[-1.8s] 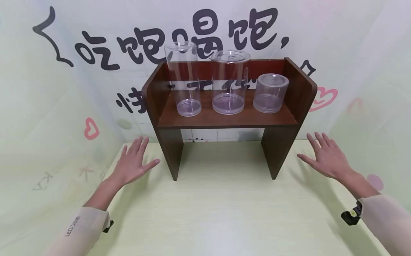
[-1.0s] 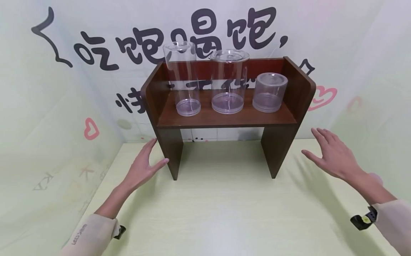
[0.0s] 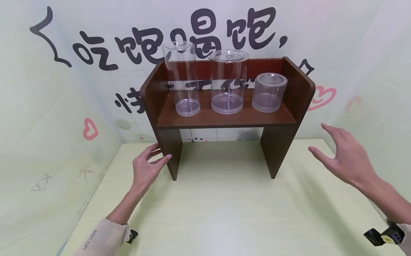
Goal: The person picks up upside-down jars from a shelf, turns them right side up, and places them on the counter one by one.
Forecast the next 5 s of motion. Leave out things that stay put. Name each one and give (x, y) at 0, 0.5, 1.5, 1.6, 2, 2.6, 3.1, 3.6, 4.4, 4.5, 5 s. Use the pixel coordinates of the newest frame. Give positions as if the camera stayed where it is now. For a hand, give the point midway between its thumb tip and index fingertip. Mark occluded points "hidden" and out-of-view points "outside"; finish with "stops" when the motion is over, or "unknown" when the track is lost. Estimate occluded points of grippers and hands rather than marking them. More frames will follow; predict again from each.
short clear plastic jar: (269, 92) (269, 92) (269, 92) (269, 92) (269, 92) (269, 93) (268, 93) (268, 94) (273, 102) (274, 104) (278, 118)
right hand: (310, 137) (312, 132) (276, 102) (272, 98) (263, 89) (264, 81) (263, 80) (261, 83) (267, 93) (268, 95) (273, 110)

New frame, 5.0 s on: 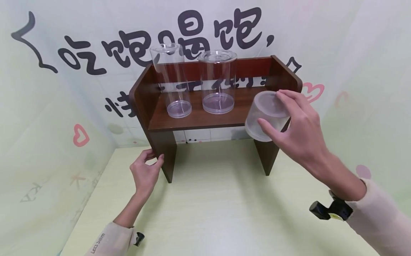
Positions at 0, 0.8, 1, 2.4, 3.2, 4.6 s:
short clear plastic jar: (267, 116) (259, 148) (255, 152) (226, 163) (220, 170) (182, 184)
left hand: (155, 153) (154, 152) (149, 153) (215, 166) (211, 171) (174, 181)
right hand: (261, 108) (257, 142) (253, 146) (230, 158) (228, 167) (274, 152)

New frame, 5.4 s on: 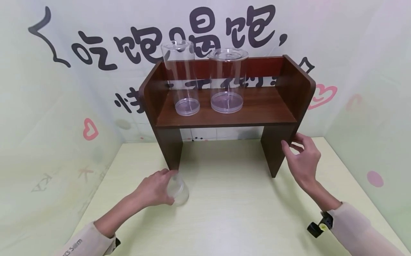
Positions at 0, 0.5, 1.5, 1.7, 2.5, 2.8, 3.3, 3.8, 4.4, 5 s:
left hand: (169, 186) (168, 190) (176, 173) (178, 163) (171, 110) (171, 88) (171, 66) stops

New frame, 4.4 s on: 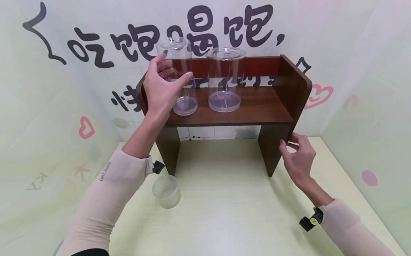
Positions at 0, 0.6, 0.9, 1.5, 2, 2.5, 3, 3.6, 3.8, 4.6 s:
tall narrow clear plastic jar: (179, 77) (178, 75) (178, 79) (181, 104) (199, 131) (208, 148) (214, 155) (220, 160) (220, 160) (232, 162)
left hand: (173, 63) (171, 64) (172, 72) (174, 100) (190, 125) (196, 139) (200, 148) (201, 154) (201, 154) (195, 160)
right hand: (280, 137) (280, 137) (280, 137) (280, 137) (280, 137) (280, 138) (280, 150) (244, 174) (241, 173) (252, 168)

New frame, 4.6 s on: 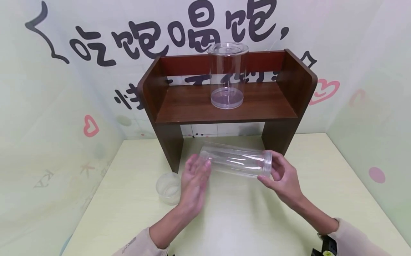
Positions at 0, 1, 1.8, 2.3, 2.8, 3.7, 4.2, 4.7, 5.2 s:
tall narrow clear plastic jar: (235, 160) (265, 169) (274, 176) stops
left hand: (197, 157) (157, 132) (156, 128) (157, 130) stops
right hand: (255, 165) (270, 160) (270, 165) (270, 166) (270, 164) (264, 119) (250, 85) (236, 65) (228, 57)

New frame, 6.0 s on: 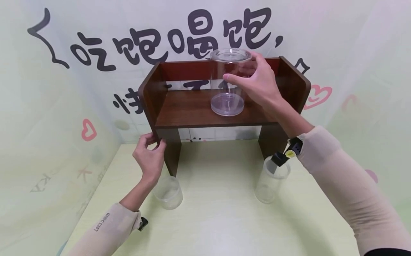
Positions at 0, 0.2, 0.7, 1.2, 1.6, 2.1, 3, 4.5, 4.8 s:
large wide clear plastic jar: (229, 82) (231, 84) (240, 92) (250, 107) (252, 122) (247, 134) (230, 147) (215, 160) (213, 164)
left hand: (155, 135) (155, 135) (156, 135) (155, 135) (154, 134) (159, 141) (208, 159) (195, 159) (196, 160)
right hand: (229, 64) (232, 65) (242, 75) (256, 91) (260, 108) (261, 120) (248, 138) (283, 134) (279, 131)

